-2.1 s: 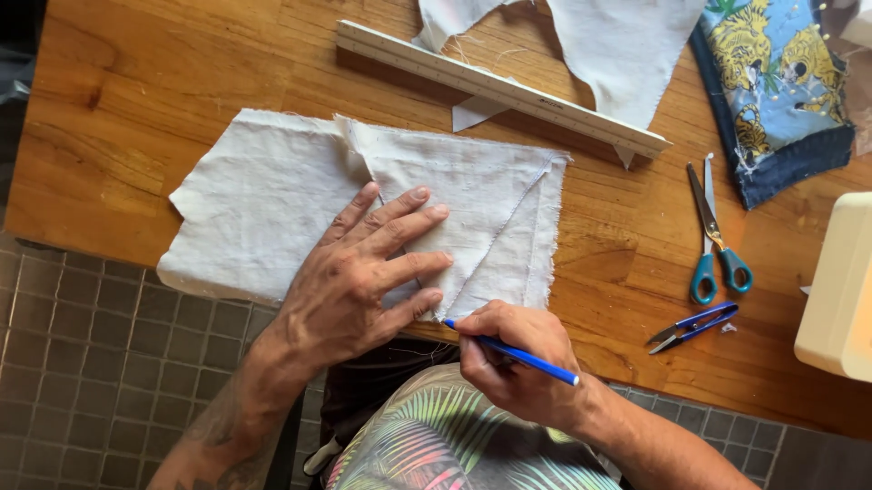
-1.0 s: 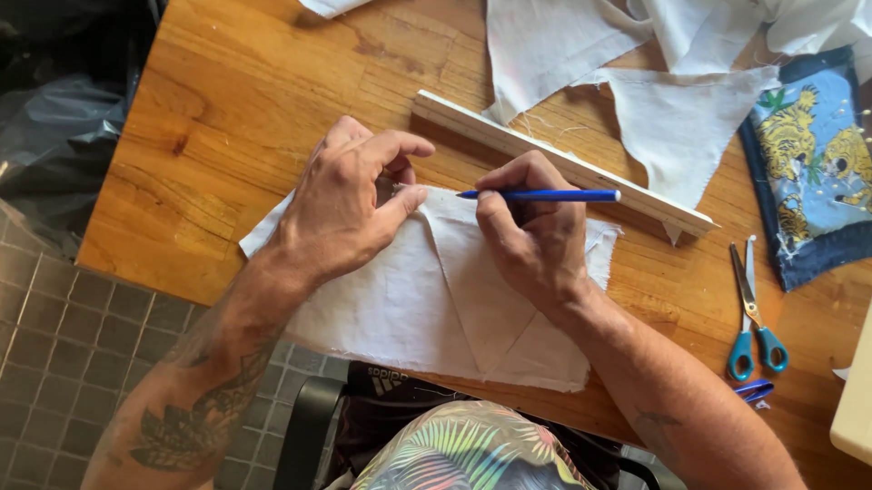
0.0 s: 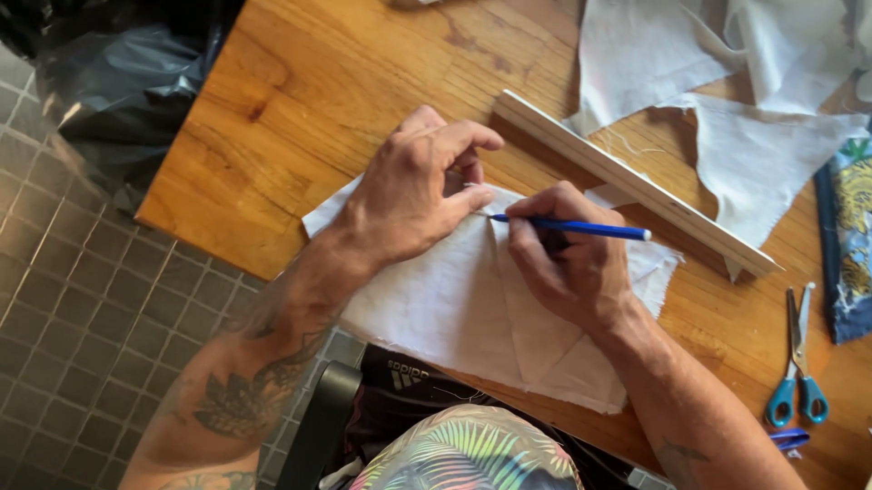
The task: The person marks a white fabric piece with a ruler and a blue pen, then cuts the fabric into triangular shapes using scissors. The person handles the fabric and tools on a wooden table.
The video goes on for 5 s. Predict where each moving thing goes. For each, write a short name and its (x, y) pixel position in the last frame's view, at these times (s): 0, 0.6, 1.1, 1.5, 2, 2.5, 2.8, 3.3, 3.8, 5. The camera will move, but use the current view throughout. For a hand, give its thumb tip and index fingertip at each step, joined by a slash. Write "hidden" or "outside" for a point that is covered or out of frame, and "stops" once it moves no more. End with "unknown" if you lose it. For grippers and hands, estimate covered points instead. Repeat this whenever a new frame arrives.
blue pen: (570, 226) (576, 226) (601, 198) (563, 178) (580, 171) (851, 184) (843, 212) (833, 306) (813, 278) (760, 312)
left hand: (490, 197)/(499, 148) (493, 197)/(498, 147) (479, 177)/(502, 126) (469, 248)/(467, 205) (483, 240)/(462, 201) (499, 203)/(502, 183) (502, 199)/(500, 191) (560, 257)/(570, 238) (575, 244)/(590, 221) (623, 277)/(646, 266)
right hand: (516, 218)/(516, 218) (519, 219)/(518, 217) (545, 199)/(541, 205) (503, 181)/(498, 182) (521, 160)/(517, 163) (787, 208)/(818, 248) (805, 235)/(821, 259) (764, 297)/(763, 285) (765, 267)/(800, 246) (721, 285)/(700, 269)

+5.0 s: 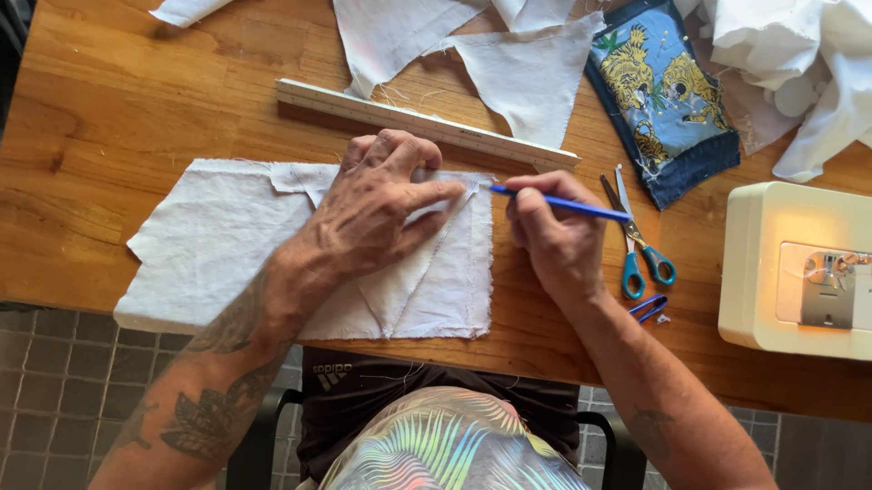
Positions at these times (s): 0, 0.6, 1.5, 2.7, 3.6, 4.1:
blue pen: (560, 203) (402, 199) (415, 309) (550, 158) (544, 226) (544, 209)
white triangular ruler: (426, 125) (426, 125) (426, 125) (430, 127) (421, 324) (426, 299)
white fabric triangle: (392, 265) (392, 265) (392, 265) (388, 238) (266, 88) (266, 88)
left hand: (443, 212)/(455, 195) (340, 268)/(266, 180) (360, 279)/(283, 172) (344, 203)/(335, 210) (369, 337)/(342, 333) (346, 276)/(316, 186)
right hand: (522, 191)/(504, 184) (354, 224)/(351, 225) (386, 336)/(381, 339) (531, 155)/(536, 131) (507, 228)/(494, 225) (514, 211)/(499, 209)

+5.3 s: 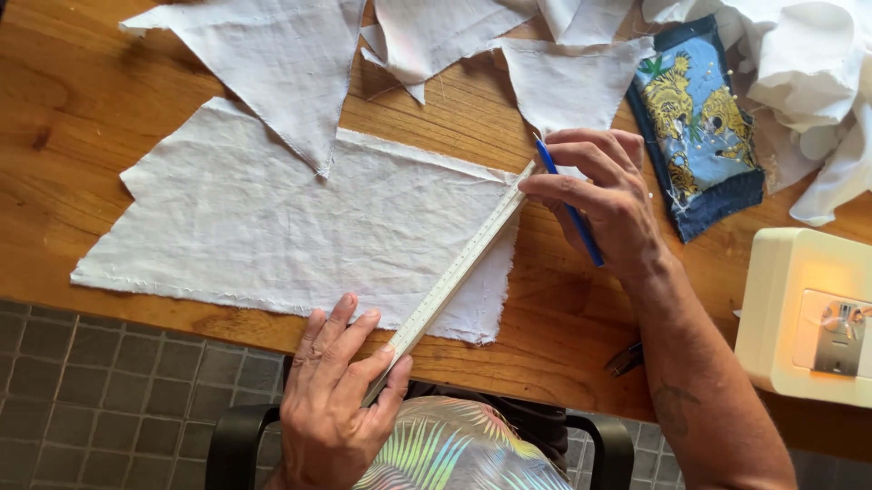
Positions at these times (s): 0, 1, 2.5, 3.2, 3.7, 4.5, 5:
blue pen: (568, 201) (565, 197) (502, 294) (451, 283) (530, 173) (561, 158) (568, 232)
white triangular ruler: (452, 282) (453, 273) (466, 260) (466, 267) (458, 274) (460, 277) (454, 274)
left hand: (408, 360)/(393, 358) (403, 354)/(392, 353) (404, 343)/(394, 350) (409, 345)/(392, 359) (408, 347)/(391, 360) (410, 353)/(393, 359) (312, 322)/(337, 230)
right hand: (531, 187)/(521, 188) (527, 178)/(518, 184) (461, 303)/(450, 291) (435, 291)/(437, 284) (507, 181)/(518, 181) (540, 174)/(520, 168) (556, 263)/(551, 265)

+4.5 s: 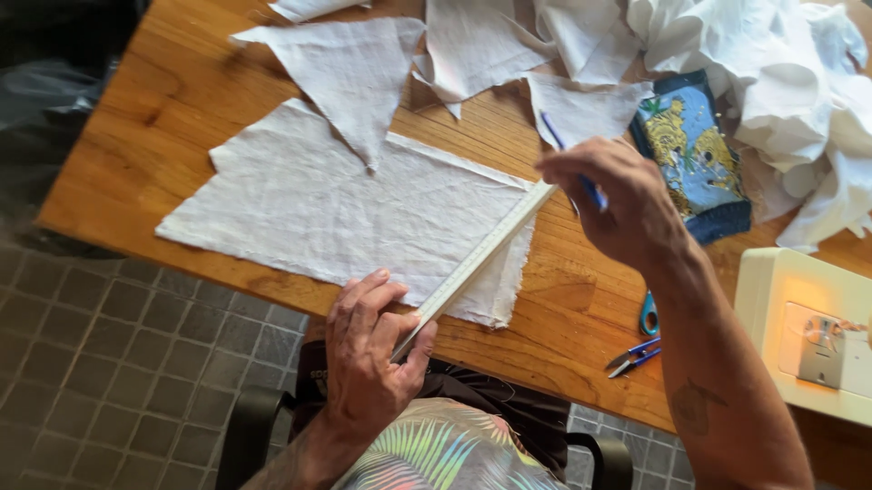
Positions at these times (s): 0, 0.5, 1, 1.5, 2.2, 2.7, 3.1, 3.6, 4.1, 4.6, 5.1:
blue pen: (572, 161) (575, 223) (656, 273) (525, 302) (491, 306) (518, 344) (508, 357) (513, 361) (548, 366) (535, 381) (561, 274)
white triangular ruler: (480, 261) (477, 262) (573, 203) (469, 257) (434, 269) (443, 285) (447, 281) (447, 270) (453, 277) (452, 273) (438, 273)
large white fabric piece: (354, 218) (354, 218) (388, 215) (401, 228) stops
left hand: (432, 323)/(416, 327) (364, 267)/(383, 206) (416, 251)/(331, 122) (379, 172)/(354, 110) (442, 300)/(397, 190) (430, 299)/(389, 194) (434, 303)/(401, 170) (434, 301)/(396, 175) (433, 300)/(396, 178) (430, 298)/(397, 176) (432, 297)/(400, 170)
right hand: (554, 174)/(538, 167) (564, 249)/(560, 251) (627, 308)/(626, 315) (508, 328)/(518, 349) (468, 347)/(475, 329) (497, 385)/(505, 367) (481, 406)/(496, 373) (499, 388)/(508, 376) (511, 410)/(528, 365) (511, 402)/(516, 381) (545, 281)/(551, 270)

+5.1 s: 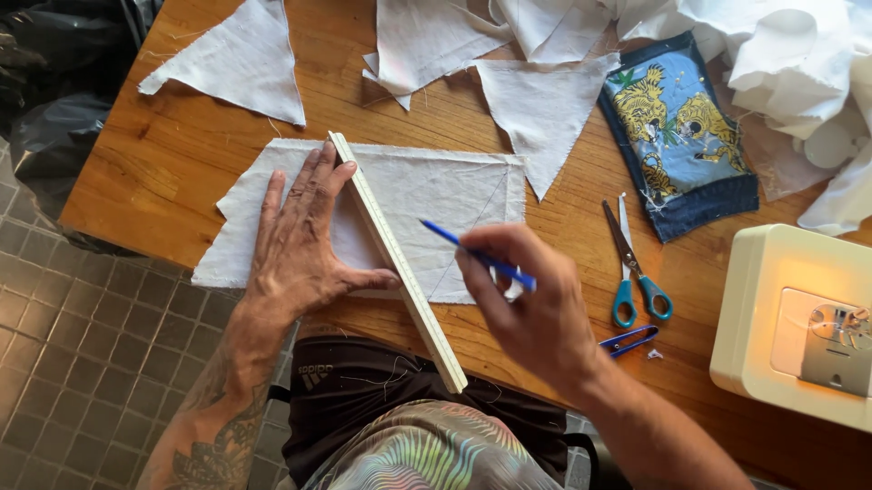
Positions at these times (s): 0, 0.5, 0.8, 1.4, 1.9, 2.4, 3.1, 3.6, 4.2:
blue pen: (477, 253) (410, 191) (397, 185) (449, 299) (485, 322) (554, 274) (553, 211) (587, 179) (503, 190)
white triangular ruler: (396, 263) (399, 262) (399, 261) (399, 260) (391, 265) (437, 217) (403, 227) (445, 200) (356, 184)
left hand: (394, 286)/(352, 164) (396, 284)/(351, 164) (396, 284)/(351, 163) (398, 285)/(350, 160) (398, 291)/(340, 173) (368, 261)/(267, 175) (356, 243)/(346, 183) (372, 190)/(375, 180) (278, 173)/(278, 164)
right hand: (460, 261)/(465, 250) (396, 198)/(393, 181) (390, 193)/(386, 176) (440, 312)/(435, 298) (428, 365)/(435, 331) (516, 302)/(515, 310) (529, 246)/(520, 240) (538, 222)/(532, 177) (495, 229)/(490, 226)

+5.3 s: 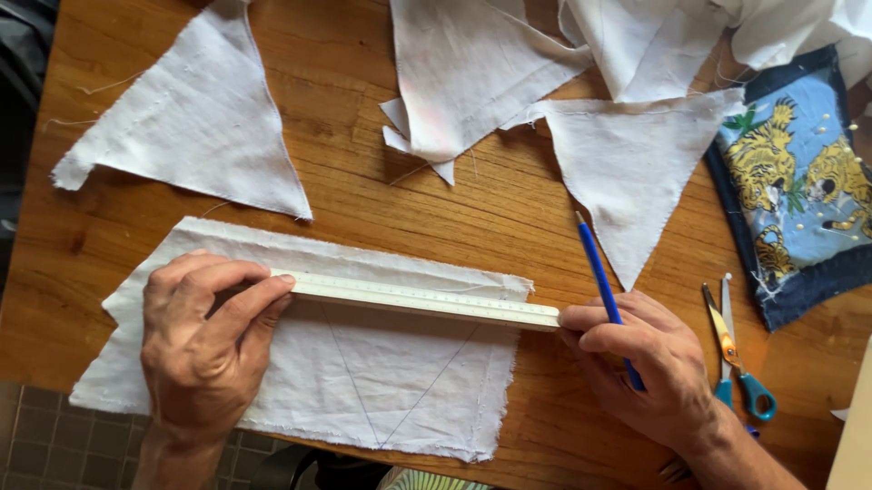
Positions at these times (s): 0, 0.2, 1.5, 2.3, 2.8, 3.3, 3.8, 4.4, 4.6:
blue pen: (609, 302) (611, 299) (607, 307) (663, 340) (395, 270) (326, 255) (361, 260) (559, 288) (585, 307)
white triangular ruler: (406, 298) (406, 297) (404, 295) (406, 294) (385, 281) (373, 277) (383, 281) (405, 289) (406, 289)
left hand: (286, 289)/(289, 277) (286, 287)/(288, 277) (283, 286)/(273, 277) (285, 284)/(275, 278) (284, 283)/(262, 276) stops
right hand: (573, 342)/(588, 342) (568, 341)/(587, 341) (580, 345)/(583, 343) (716, 402)/(645, 301) (396, 288)/(385, 271) (329, 268)/(312, 256) (359, 272)/(347, 260) (558, 283)/(562, 287) (593, 308)/(588, 308)

